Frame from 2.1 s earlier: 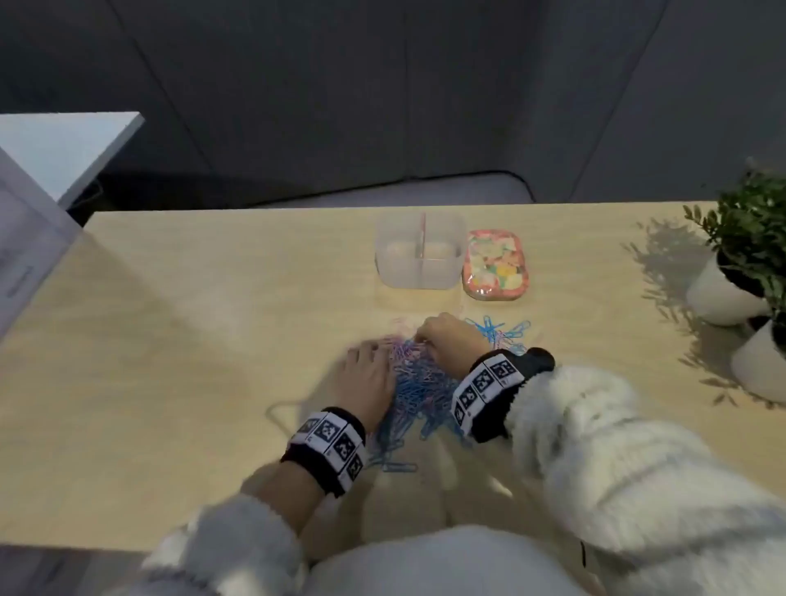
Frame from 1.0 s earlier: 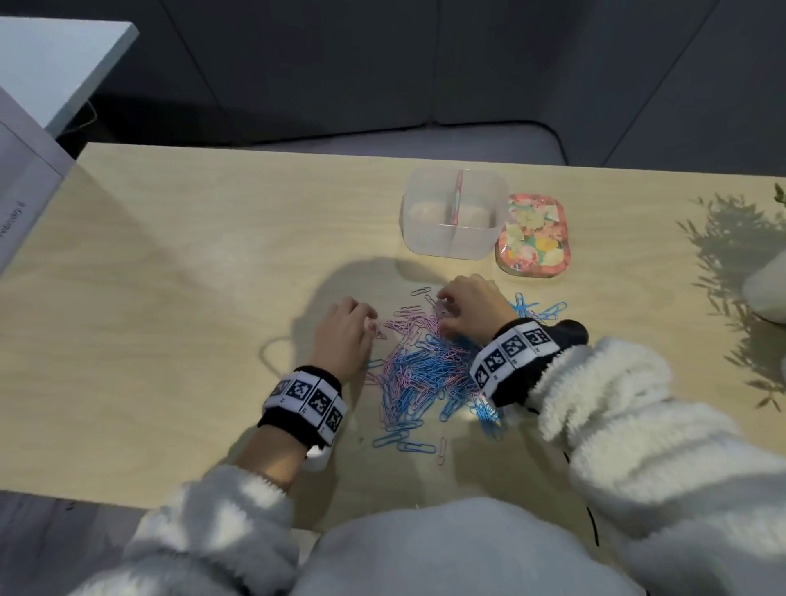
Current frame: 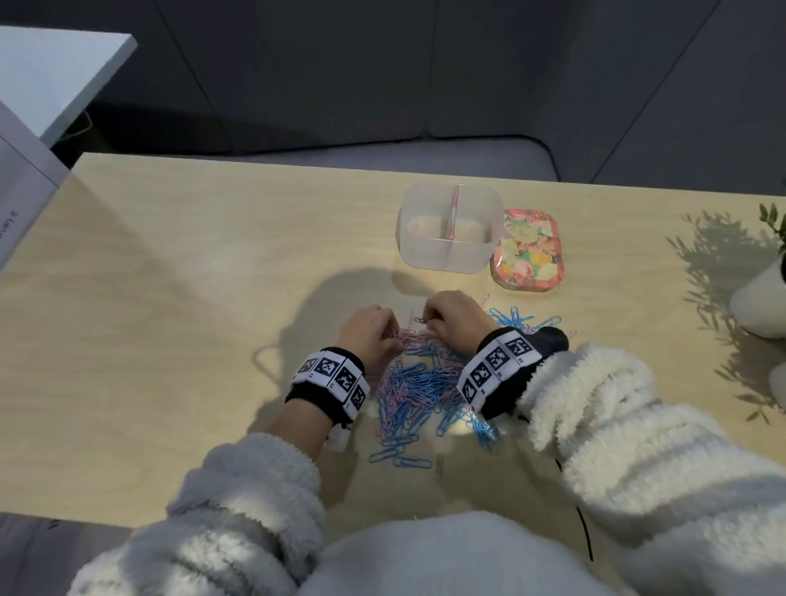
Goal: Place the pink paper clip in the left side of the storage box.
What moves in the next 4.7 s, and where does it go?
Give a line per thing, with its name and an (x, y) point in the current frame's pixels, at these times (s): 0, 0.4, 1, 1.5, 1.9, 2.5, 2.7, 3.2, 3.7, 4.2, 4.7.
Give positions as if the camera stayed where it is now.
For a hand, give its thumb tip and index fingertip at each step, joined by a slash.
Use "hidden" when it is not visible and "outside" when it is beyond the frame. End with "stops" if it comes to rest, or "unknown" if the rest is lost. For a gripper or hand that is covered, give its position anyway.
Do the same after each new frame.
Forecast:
blue paper clip: hidden hidden hidden hidden (357, 351) (350, 342) stops
pink paper clip: (420, 321) (435, 203) hidden hidden hidden hidden hidden hidden hidden hidden hidden
left hand: (405, 343)/(393, 333) (403, 314)/(399, 312) (429, 219)/(428, 225) (377, 344)/(377, 341) (353, 347)/(348, 347) (383, 351)/(387, 337) (393, 353)/(391, 337) (395, 333)/(400, 332) (425, 215)/(431, 213) (370, 348)/(375, 345) (367, 376)/(365, 369)
right hand: (428, 321)/(427, 319) (432, 212)/(435, 213) (469, 243)/(452, 243) (430, 359)/(434, 358) (438, 340)/(429, 330) (426, 352)/(421, 349) (425, 333)/(422, 335) (440, 205)/(428, 208) (462, 311)/(446, 308) (407, 385)/(405, 375) (385, 352)/(389, 333)

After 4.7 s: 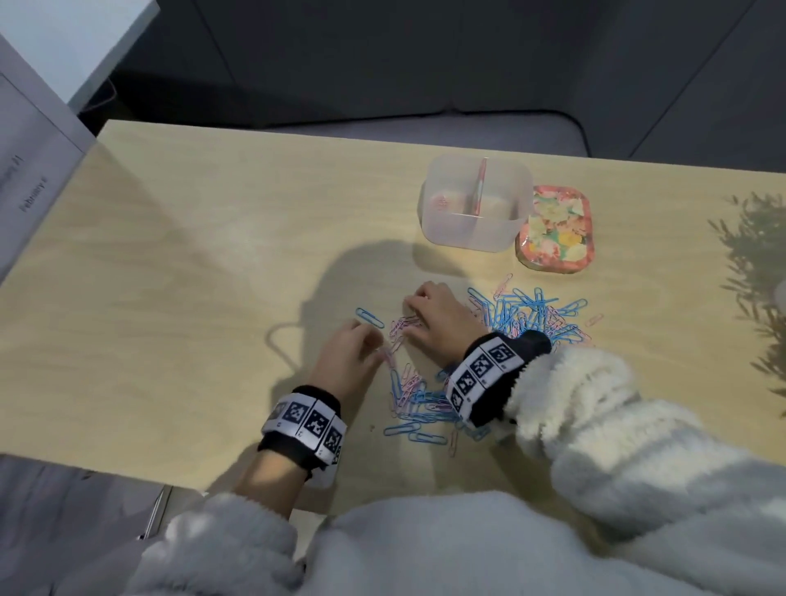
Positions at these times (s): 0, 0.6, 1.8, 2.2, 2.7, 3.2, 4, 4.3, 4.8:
left hand: (384, 352)/(382, 344) (405, 346)/(401, 330) (443, 190)/(452, 187) (450, 207)/(458, 211) (374, 363)/(367, 354) (434, 341)/(429, 326) (429, 317)/(424, 315) (423, 312)/(424, 310) (451, 190)/(455, 197)
right hand: (403, 328)/(408, 310) (411, 346)/(407, 332) (488, 178)/(472, 186) (488, 310)/(481, 306) (513, 296)/(503, 298) (461, 315)/(456, 307) (476, 310)/(465, 311) (471, 191)/(464, 193) (507, 241)/(489, 243)

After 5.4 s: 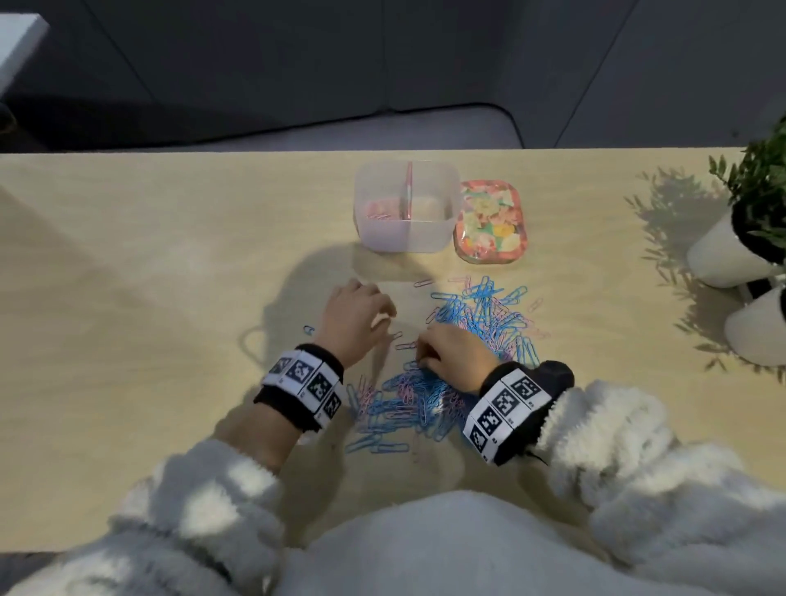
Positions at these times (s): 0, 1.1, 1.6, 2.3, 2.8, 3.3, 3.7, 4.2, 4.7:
pink paper clip: (424, 283) (424, 283) (422, 285) (377, 209) hidden hidden hidden hidden hidden
left hand: (391, 315)/(393, 312) (388, 354)/(388, 334) (389, 334)/(382, 328) (397, 333)/(399, 328) (387, 204)/(389, 205) (373, 333)/(380, 330) (350, 399)/(347, 392) (302, 380)/(303, 379) (377, 376)/(365, 375)
right hand: (423, 361)/(422, 361) (421, 343)/(415, 342) (434, 286)/(418, 276) (397, 205)/(390, 210) (425, 265)/(413, 266) (391, 375)/(391, 368) (411, 366)/(413, 358) (430, 341)/(427, 334) (415, 375)/(416, 374)

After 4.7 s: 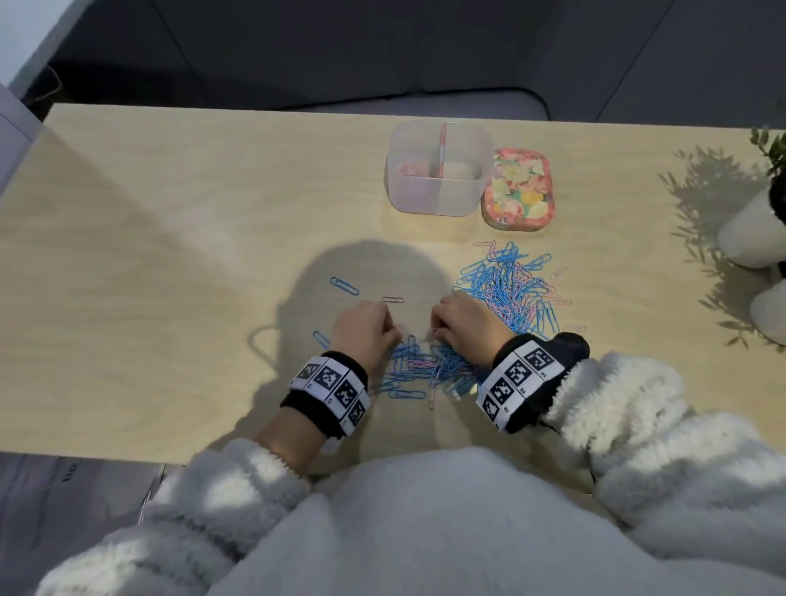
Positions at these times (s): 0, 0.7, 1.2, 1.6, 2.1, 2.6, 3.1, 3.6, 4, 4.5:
pink paper clip: hidden hidden hidden hidden hidden (383, 333) (383, 333) (385, 332) (398, 321) (411, 315)
left hand: (399, 327)/(388, 326) (365, 290)/(388, 286) (400, 299)/(390, 297) (397, 292)/(390, 291) (416, 148)/(413, 152) (422, 214)/(430, 218) (383, 357)/(380, 361) (375, 363)/(373, 363) (380, 330)/(379, 329) (370, 324)/(383, 328)
right hand: (435, 329)/(436, 329) (436, 299)/(450, 309) (428, 247)/(439, 254) (416, 133)/(410, 130) (474, 247)/(453, 245) (420, 338)/(416, 335) (433, 324)/(432, 321) (414, 353)/(418, 344) (455, 296)/(454, 296) (427, 365)/(422, 359)

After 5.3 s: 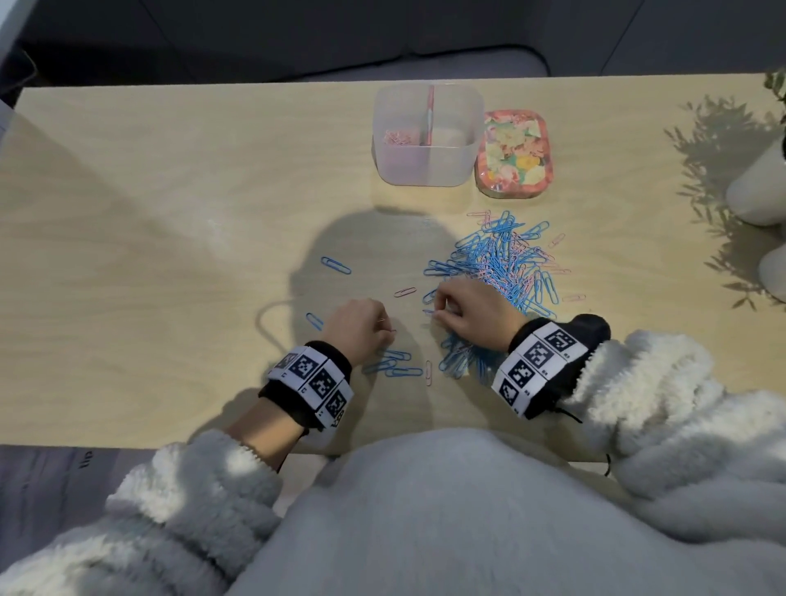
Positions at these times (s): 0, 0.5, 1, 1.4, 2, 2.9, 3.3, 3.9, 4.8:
left hand: (390, 331)/(385, 328) (389, 284)/(393, 297) (412, 284)/(404, 280) (407, 282)/(403, 291) (469, 278)/(451, 296) (462, 279)/(467, 272) (435, 281)/(428, 281) (442, 269)/(448, 264) (484, 286)/(482, 279)
right hand: (435, 314)/(439, 314) (479, 288)/(469, 285) (442, 317)/(443, 317) (425, 366)/(420, 361) (510, 303)/(499, 299) (508, 271)/(495, 271) (487, 267)/(488, 273) (538, 260)/(531, 256) (549, 241)/(547, 248)

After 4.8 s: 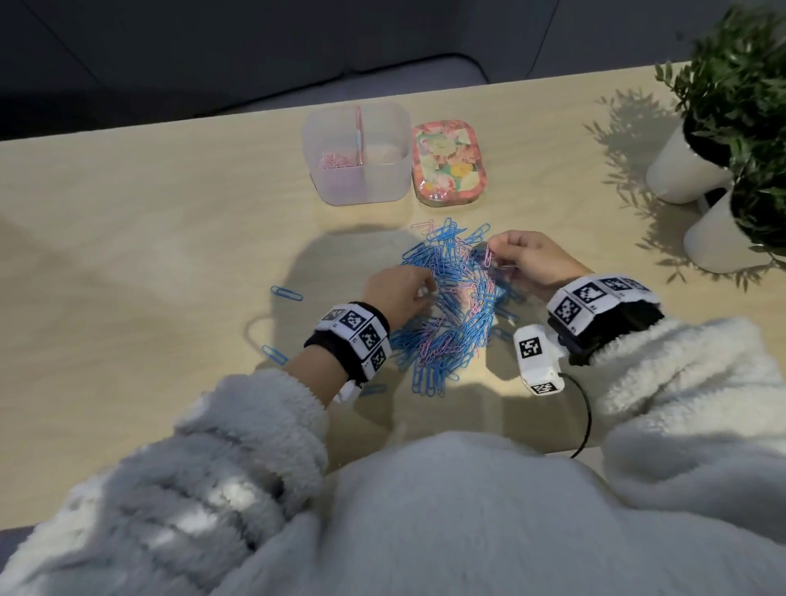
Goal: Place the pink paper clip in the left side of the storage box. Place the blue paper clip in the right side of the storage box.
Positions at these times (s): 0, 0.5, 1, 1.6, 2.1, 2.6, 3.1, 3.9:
translucent divided storage box: (357, 152) (357, 152) (357, 152) (354, 156) (357, 185) stops
small bunch of pink paper clips: (489, 257) (464, 291) (455, 289) hidden hidden hidden hidden hidden
left hand: (434, 295)/(432, 287) (414, 281)/(408, 286) (333, 133)/(339, 137) (346, 175)/(349, 176) (350, 208)/(356, 202) (429, 235)/(438, 221) (413, 250)/(424, 242) (411, 227)/(423, 223)
right hand: (488, 243)/(486, 250) (462, 281)/(468, 295) (457, 297)/(462, 298) (381, 148)/(385, 152) (376, 142)/(362, 141) (493, 274)/(472, 266) (467, 240)/(448, 232) (491, 249)/(490, 248)

